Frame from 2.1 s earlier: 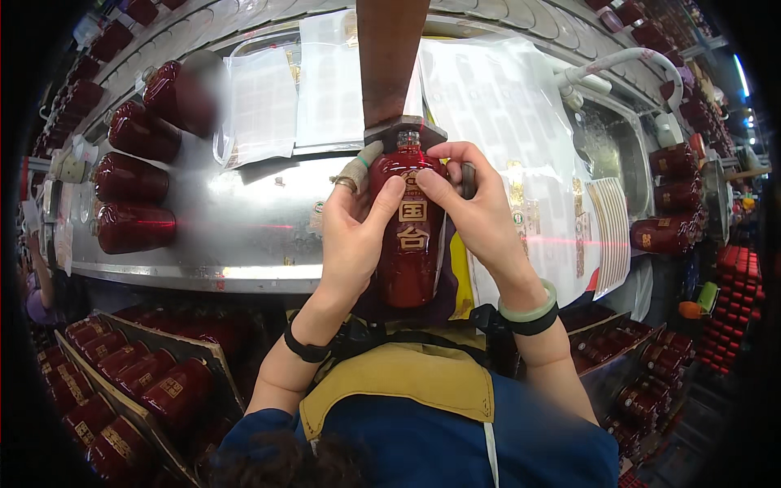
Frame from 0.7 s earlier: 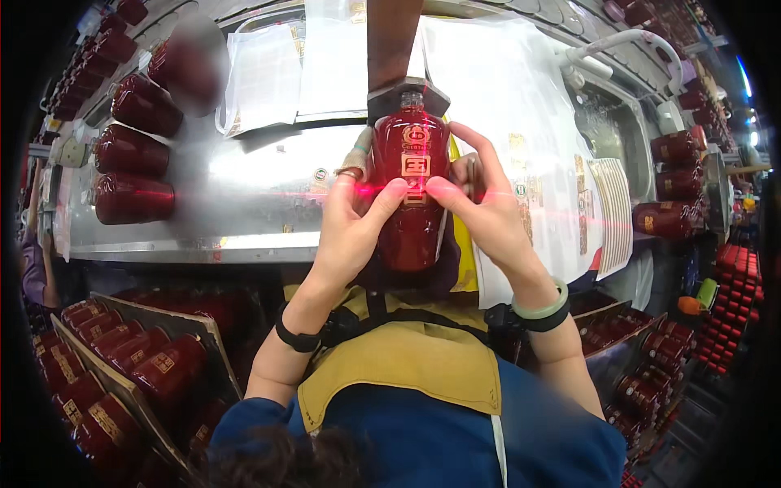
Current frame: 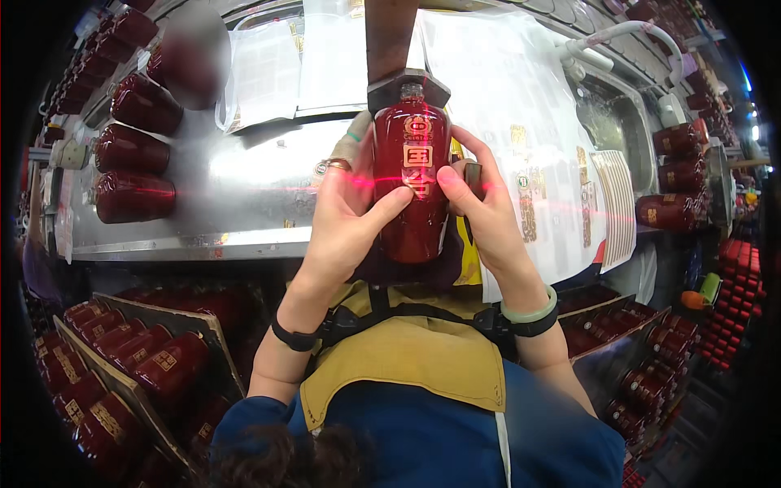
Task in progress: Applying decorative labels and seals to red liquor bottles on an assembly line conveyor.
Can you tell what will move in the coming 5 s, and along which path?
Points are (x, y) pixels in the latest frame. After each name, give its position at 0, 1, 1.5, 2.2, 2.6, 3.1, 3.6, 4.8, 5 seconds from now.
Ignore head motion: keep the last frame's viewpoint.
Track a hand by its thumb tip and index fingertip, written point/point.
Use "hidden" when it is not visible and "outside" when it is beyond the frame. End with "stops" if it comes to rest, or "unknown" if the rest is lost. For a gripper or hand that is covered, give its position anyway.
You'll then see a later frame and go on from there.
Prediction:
dark flat scraper: (471, 176) (468, 179) (469, 181) (469, 182) (479, 189) (449, 216) (476, 196) (469, 189) (471, 178)
left hand: (419, 195)/(379, 119) (404, 173)/(385, 135) (396, 169)/(375, 125) (409, 181)/(393, 147) (416, 196)/(379, 118) (375, 159)/(385, 127) (398, 165)/(384, 123) (411, 180)/(399, 165) (405, 180)/(398, 158)
right hand: (438, 175)/(448, 133) (423, 183)/(446, 139) (422, 184)/(446, 140) (423, 183)/(447, 140) (440, 183)/(454, 142) (419, 194)/(428, 183) (429, 188)/(446, 184) (422, 183)/(449, 178) (453, 170)/(454, 162)

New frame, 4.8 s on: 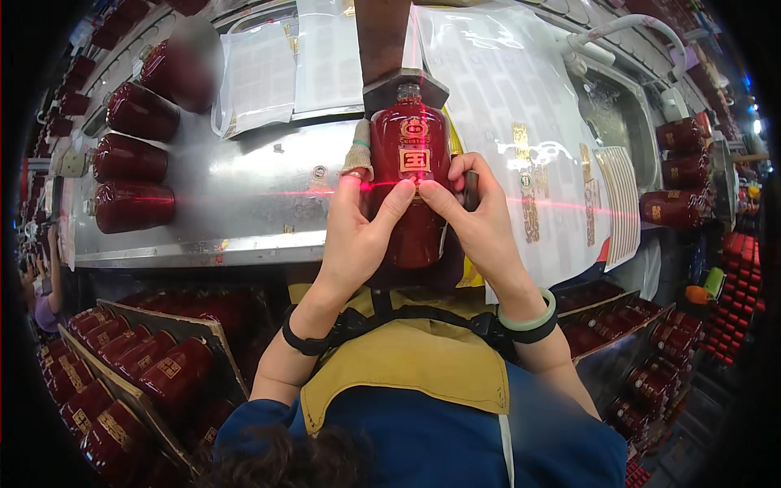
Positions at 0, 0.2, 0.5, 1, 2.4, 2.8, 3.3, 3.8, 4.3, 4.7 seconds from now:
dark flat scraper: (470, 190) (472, 179) (466, 191) (454, 201) (469, 186) (469, 186) (471, 184) (469, 184) (470, 170) (468, 154)
left hand: (410, 184)/(397, 167) (403, 183)/(396, 160) (412, 185)/(391, 140) (424, 184)/(383, 125) (404, 177)/(376, 129) (403, 180)/(379, 129) (397, 167)/(373, 127) (412, 165)/(377, 120) (395, 149)/(376, 117) (378, 143)/(376, 117)
right hand: (421, 185)/(449, 180) (453, 171)/(454, 163) (464, 188)/(474, 172) (450, 196)/(454, 184) (419, 188)/(448, 167) (421, 188)/(449, 167) (421, 187)/(448, 166) (419, 186)/(447, 165) (419, 170)/(446, 157) (456, 142)/(461, 122)

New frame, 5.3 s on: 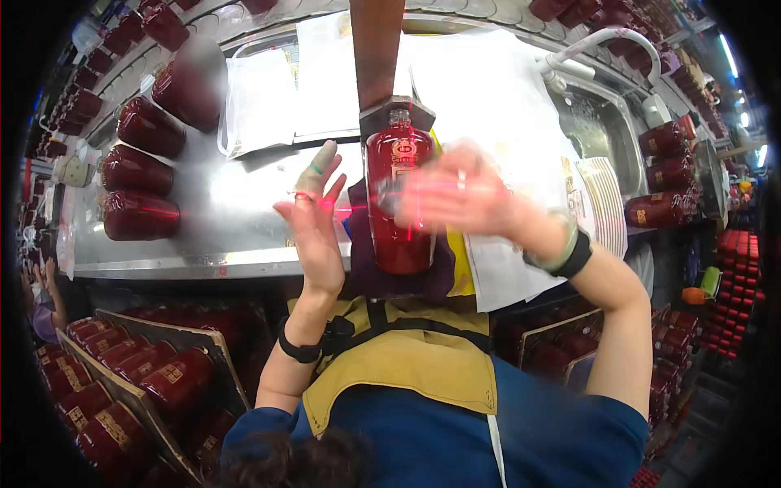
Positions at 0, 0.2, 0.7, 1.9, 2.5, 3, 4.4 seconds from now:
dark flat scraper: (393, 195) (408, 287) hidden (541, 130) (482, 234) (466, 218) (457, 219)
gold band label with round emblem: (505, 196) (505, 196) (497, 187) (485, 166) (401, 251) (400, 224) (394, 225)
left hand: (266, 200)/(322, 148) (394, 269)/(402, 203) (367, 233)/(379, 163) (372, 148)/(421, 103) (362, 260)/(365, 231) (367, 223)/(362, 196) (363, 224)/(354, 199)
right hand: (416, 203)/(407, 202) (437, 282)/(423, 281) (501, 175)/(488, 153) (487, 147)/(492, 151) (442, 253)/(451, 248) (431, 221)/(440, 221) (425, 221)/(434, 224)

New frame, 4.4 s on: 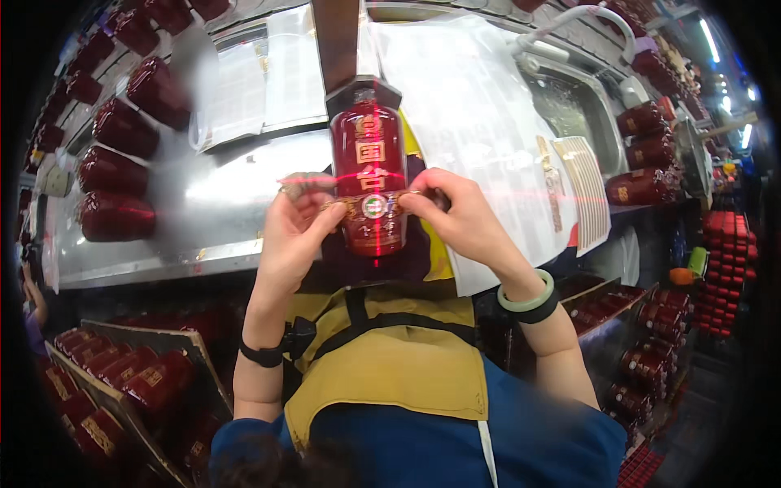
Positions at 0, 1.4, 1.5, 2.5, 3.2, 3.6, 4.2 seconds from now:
gold band label with round emblem: (373, 207) (386, 204) stops
left hand: (341, 207)/(332, 181) (360, 249)/(334, 190) (348, 232)/(328, 183) (335, 202)/(326, 178) (343, 201)/(333, 179) (346, 201)/(337, 177) (372, 258)/(347, 192)
right hand: (405, 201)/(415, 205) (377, 252)/(419, 164) (376, 254)/(418, 164) (375, 205)/(416, 154) (369, 204)/(413, 142) (371, 202)/(412, 142) (375, 254)/(419, 154)

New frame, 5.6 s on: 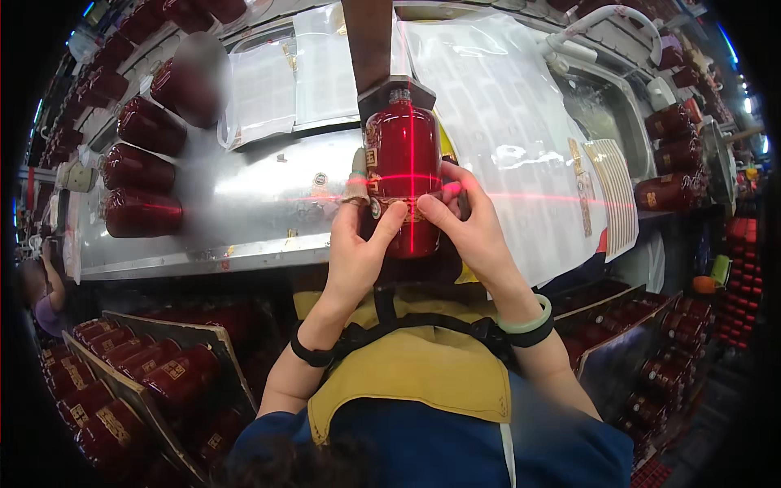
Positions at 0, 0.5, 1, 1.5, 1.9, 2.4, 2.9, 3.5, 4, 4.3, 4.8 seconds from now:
red liquor bottle with gold characters: (405, 176) (405, 175) (400, 176) (399, 176) (401, 177) (375, 177) (387, 167) (403, 167) (404, 175) stops
dark flat scraper: hidden hidden (466, 205) (464, 206) (461, 206) (407, 221) (443, 174) (475, 170) (474, 201) (467, 203) (472, 194)
gold band label with round emblem: (386, 209) (385, 208) (381, 208) (385, 208) (387, 208) (388, 197) (389, 187) (404, 195) (410, 199) stops
left hand: (401, 202)/(392, 181) (401, 201)/(392, 179) (395, 206)/(380, 170) (393, 204)/(377, 171) (395, 201)/(376, 167) (364, 199)/(352, 163) (366, 181)/(360, 148) (391, 233)/(364, 158) (409, 254)/(385, 188) (390, 213)/(378, 174) (392, 214)/(371, 164)
right hand: (418, 200)/(433, 166) (420, 200)/(434, 167) (426, 206)/(431, 170) (423, 211)/(429, 172) (460, 198)/(460, 185) (415, 202)/(416, 186) (443, 182)/(452, 172) (482, 174)/(480, 164) (432, 207)/(443, 188) (424, 220)/(440, 187) (473, 196)/(482, 168)

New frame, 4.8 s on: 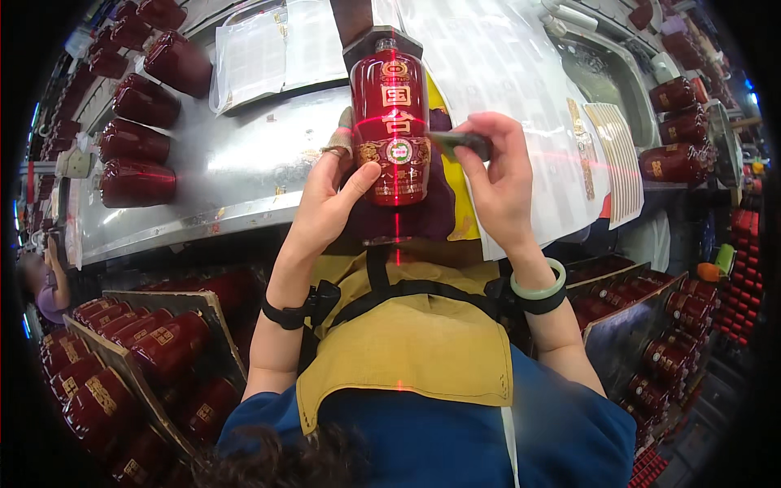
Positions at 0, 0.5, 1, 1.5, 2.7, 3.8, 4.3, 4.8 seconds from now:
dark flat scraper: (461, 144) (386, 250) (431, 144) (406, 216) (455, 158) (453, 155) (426, 180) (425, 158)
left hand: (378, 166)/(358, 120) (356, 202)/(350, 125) (405, 201)/(361, 130) (398, 205)/(352, 130) (373, 167)/(355, 124) (366, 158)/(347, 124) (390, 205)/(364, 139) (384, 198)/(367, 139)
right hand: (462, 146)/(471, 117) (417, 257)/(396, 252) (438, 181)/(422, 166) (437, 215)/(421, 207) (412, 158)/(430, 144) (409, 154)/(431, 144) (439, 204)/(425, 199) (444, 185)/(425, 169)

